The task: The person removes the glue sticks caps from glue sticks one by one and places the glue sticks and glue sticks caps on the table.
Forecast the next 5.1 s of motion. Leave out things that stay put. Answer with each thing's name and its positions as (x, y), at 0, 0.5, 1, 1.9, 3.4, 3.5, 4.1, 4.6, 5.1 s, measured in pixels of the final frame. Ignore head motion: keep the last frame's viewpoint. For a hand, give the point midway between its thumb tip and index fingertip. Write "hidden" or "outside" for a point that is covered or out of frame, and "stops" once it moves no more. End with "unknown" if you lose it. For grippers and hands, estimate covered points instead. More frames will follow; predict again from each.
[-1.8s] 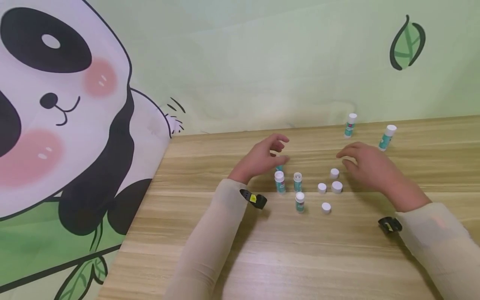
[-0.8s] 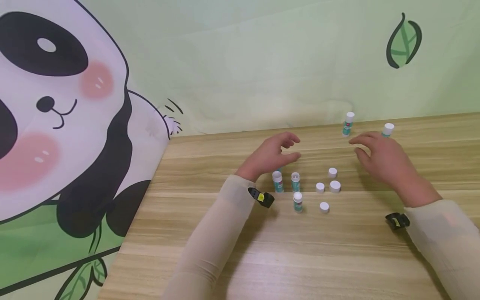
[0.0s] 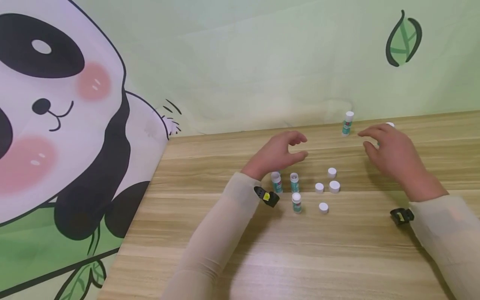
teal and white glue stick: (384, 137) (384, 137) (384, 137) (380, 141) (339, 139) (335, 140) (323, 145) (313, 147) (309, 148)
white glue stick cap: (390, 125) hidden hidden hidden (356, 134) (353, 136) (338, 141) (327, 145) (320, 146)
left hand: (299, 148) (304, 146) (309, 144) (311, 142) (309, 143) (309, 143) (310, 145) (309, 148) (305, 150)
right hand: (351, 140) (359, 134) (364, 131) (370, 132) (344, 136) (341, 137) (328, 143) (318, 145) (311, 146)

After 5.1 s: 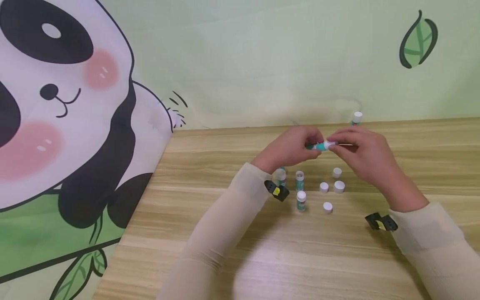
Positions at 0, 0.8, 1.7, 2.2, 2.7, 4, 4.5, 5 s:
teal and white glue stick: (319, 147) (312, 149) (303, 149) (299, 149) (296, 151) (299, 160) (303, 162) (304, 163)
white glue stick cap: (329, 145) (322, 148) (328, 146) (326, 151) (322, 158) (318, 171) stops
left hand: (312, 149) (306, 152) (295, 154) (292, 153) (290, 153) (291, 160) (294, 162) (294, 163)
right hand: (319, 145) (312, 147) (317, 147) (318, 153) (313, 158) (309, 169) stops

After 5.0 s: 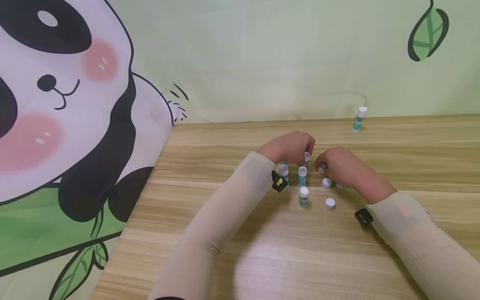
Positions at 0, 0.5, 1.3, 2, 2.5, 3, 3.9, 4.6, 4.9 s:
left hand: (297, 158) (298, 158) (297, 157) (300, 157) (306, 157) (311, 155) (316, 143) (320, 142) (322, 142)
right hand: (311, 167) (312, 166) (311, 167) (312, 162) (313, 160) (314, 157) (333, 132) (341, 123) (343, 120)

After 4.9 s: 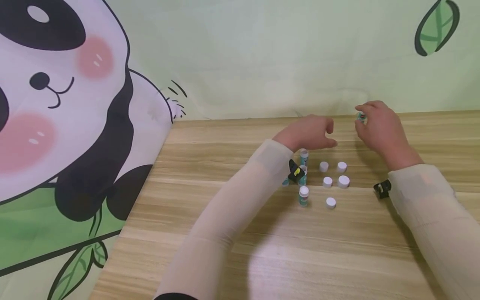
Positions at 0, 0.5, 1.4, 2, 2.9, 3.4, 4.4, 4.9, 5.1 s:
teal and white glue stick: (361, 118) (360, 116) (357, 124) (354, 129) (340, 136) (333, 142) (325, 145) (318, 150) (316, 152)
white glue stick cap: (364, 109) (362, 110) (366, 118) (365, 125) (354, 133) (348, 138) (343, 140) (337, 144) (335, 147)
left hand: (323, 140) (326, 139) (328, 139) (325, 135) (320, 134) (320, 136) (322, 144) (317, 147) (315, 149)
right hand: (346, 117) (348, 114) (353, 119) (353, 126) (342, 133) (336, 138) (332, 139) (328, 143) (326, 145)

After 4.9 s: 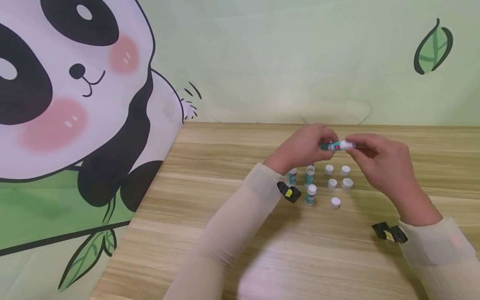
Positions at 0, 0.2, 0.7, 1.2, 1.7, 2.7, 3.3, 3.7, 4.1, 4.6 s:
teal and white glue stick: (331, 147) (329, 148) (327, 154) (326, 158) (324, 161) (309, 169) (297, 178) (295, 184) (293, 189) (292, 192)
white glue stick cap: (346, 145) (344, 147) (342, 153) (342, 158) (347, 159) (348, 171) (347, 182) (347, 184) (348, 189) (345, 196)
left hand: (324, 149) (322, 151) (321, 157) (320, 162) (313, 164) (298, 172) (289, 180) (288, 185) (287, 189) (286, 192)
right hand: (335, 145) (334, 147) (332, 154) (333, 161) (337, 163) (340, 173) (337, 181) (336, 186) (336, 190) (334, 195)

